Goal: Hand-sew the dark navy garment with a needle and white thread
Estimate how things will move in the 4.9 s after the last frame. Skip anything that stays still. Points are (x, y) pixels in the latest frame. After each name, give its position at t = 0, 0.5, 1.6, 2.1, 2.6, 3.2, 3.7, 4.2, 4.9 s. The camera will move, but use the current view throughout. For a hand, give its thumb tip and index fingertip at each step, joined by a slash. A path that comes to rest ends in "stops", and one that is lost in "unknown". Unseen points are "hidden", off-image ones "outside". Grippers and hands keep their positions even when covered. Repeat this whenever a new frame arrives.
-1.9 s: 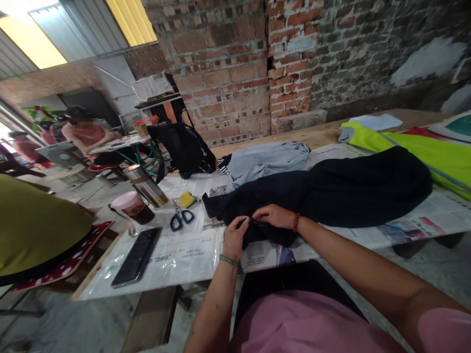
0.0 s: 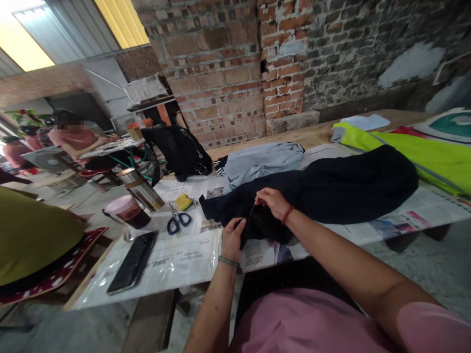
needle with white thread: (255, 199) (254, 172) (271, 206) (262, 221) (257, 230) (257, 231) (254, 223) (259, 225) (254, 220)
left hand: (247, 221)/(246, 219) (242, 220)/(241, 217) (246, 225)/(246, 223) (245, 226)/(246, 224) (248, 228)/(249, 225) (253, 237)/(256, 232) (253, 237)/(257, 232) (254, 234)/(253, 225) (252, 230)/(251, 227)
right hand: (256, 194)/(257, 199) (255, 172)/(255, 170) (275, 210)/(271, 212) (268, 227)/(262, 229) (262, 235)/(258, 240) (259, 234)/(257, 236) (258, 221)/(254, 224) (258, 221)/(258, 223) (253, 221)/(256, 222)

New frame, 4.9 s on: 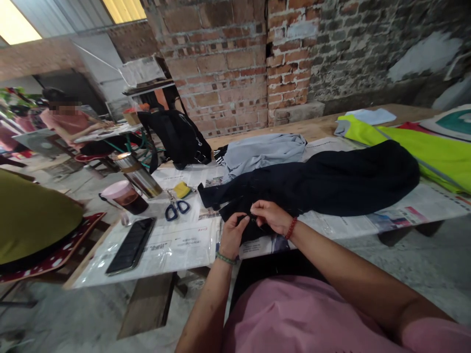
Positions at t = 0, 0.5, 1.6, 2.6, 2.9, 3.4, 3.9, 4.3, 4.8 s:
needle with white thread: (252, 209) (255, 176) (252, 210) (247, 212) (246, 212) (249, 209) (248, 212) (248, 212) (251, 206)
right hand: (251, 210)/(253, 211) (256, 175)/(257, 175) (261, 216)/(251, 220) (253, 218)/(248, 219) (253, 217)/(246, 219) (252, 212)/(250, 206) (250, 209)/(250, 210) (246, 212)/(251, 217) (258, 211)/(250, 208)

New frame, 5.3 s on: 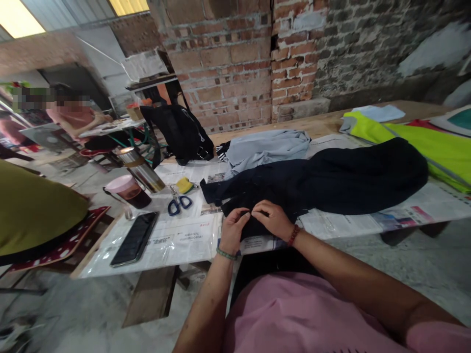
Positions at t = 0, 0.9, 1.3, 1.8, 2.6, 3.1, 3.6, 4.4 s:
needle with white thread: (251, 212) (253, 195) (252, 174) (257, 163) (251, 223) (251, 220) (252, 218) (259, 206)
right hand: (254, 213)/(252, 216) (254, 188)/(255, 191) (253, 172)/(253, 170) (261, 162)/(260, 161) (254, 223)/(254, 229) (254, 223)/(254, 226) (255, 219)/(254, 221) (263, 211)/(258, 205)

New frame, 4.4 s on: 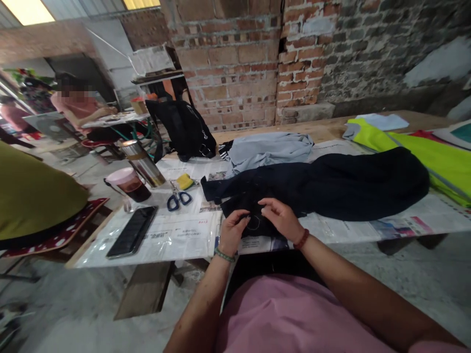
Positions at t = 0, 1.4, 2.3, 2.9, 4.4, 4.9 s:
dark navy garment: (314, 185) (314, 186) (317, 186) (316, 186) hidden (301, 191)
needle with white thread: (259, 206) (259, 217) (256, 168) (260, 173) (309, 212) (347, 208)
left hand: (249, 219)/(250, 213) (256, 221)/(257, 221) (243, 211)/(245, 215) (265, 229)/(270, 229) unknown
right hand: (263, 211)/(258, 205) (259, 216)/(261, 218) (258, 166)/(259, 165) (261, 174)/(261, 175) (307, 214)/(303, 215) unknown

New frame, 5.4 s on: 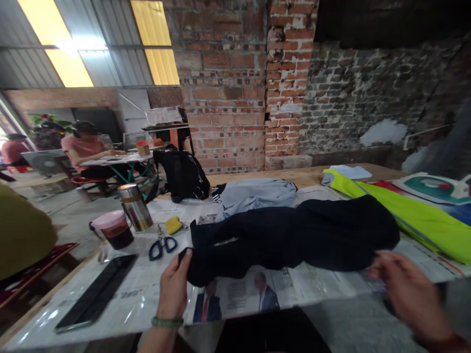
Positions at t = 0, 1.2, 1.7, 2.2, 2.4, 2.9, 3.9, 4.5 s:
dark navy garment: (293, 236) (289, 227) (284, 225) stops
needle with white thread: (375, 254) (282, 219) (262, 187) (260, 156) (266, 147) (291, 135) (293, 107) (290, 103)
left hand: (192, 253)/(193, 250) (246, 235)/(251, 234) (244, 217)/(247, 210) (242, 195)/(261, 197) (244, 199)/(262, 202) (236, 205)/(253, 211) (244, 238)/(253, 225) (249, 239)/(251, 227)
right hand: (363, 255)/(360, 253) (282, 218)/(282, 219) (261, 192)/(260, 192) (260, 159)/(259, 159) (269, 150)/(267, 149) (290, 139)/(288, 139) (297, 110)/(294, 112) (294, 105)/(291, 108)

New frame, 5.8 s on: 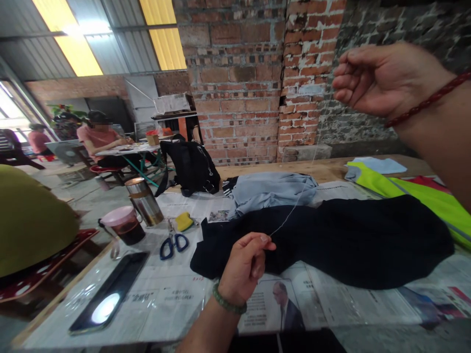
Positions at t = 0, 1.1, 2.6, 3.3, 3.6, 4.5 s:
needle with white thread: (341, 58) (345, 67) (333, 68) (320, 104) (305, 124) (364, 60)
right hand: (346, 63)/(347, 63) (364, 67)/(353, 64) (330, 77)/(332, 74) (320, 114)/(316, 118) (310, 129)/(304, 134) (364, 67)/(364, 73)

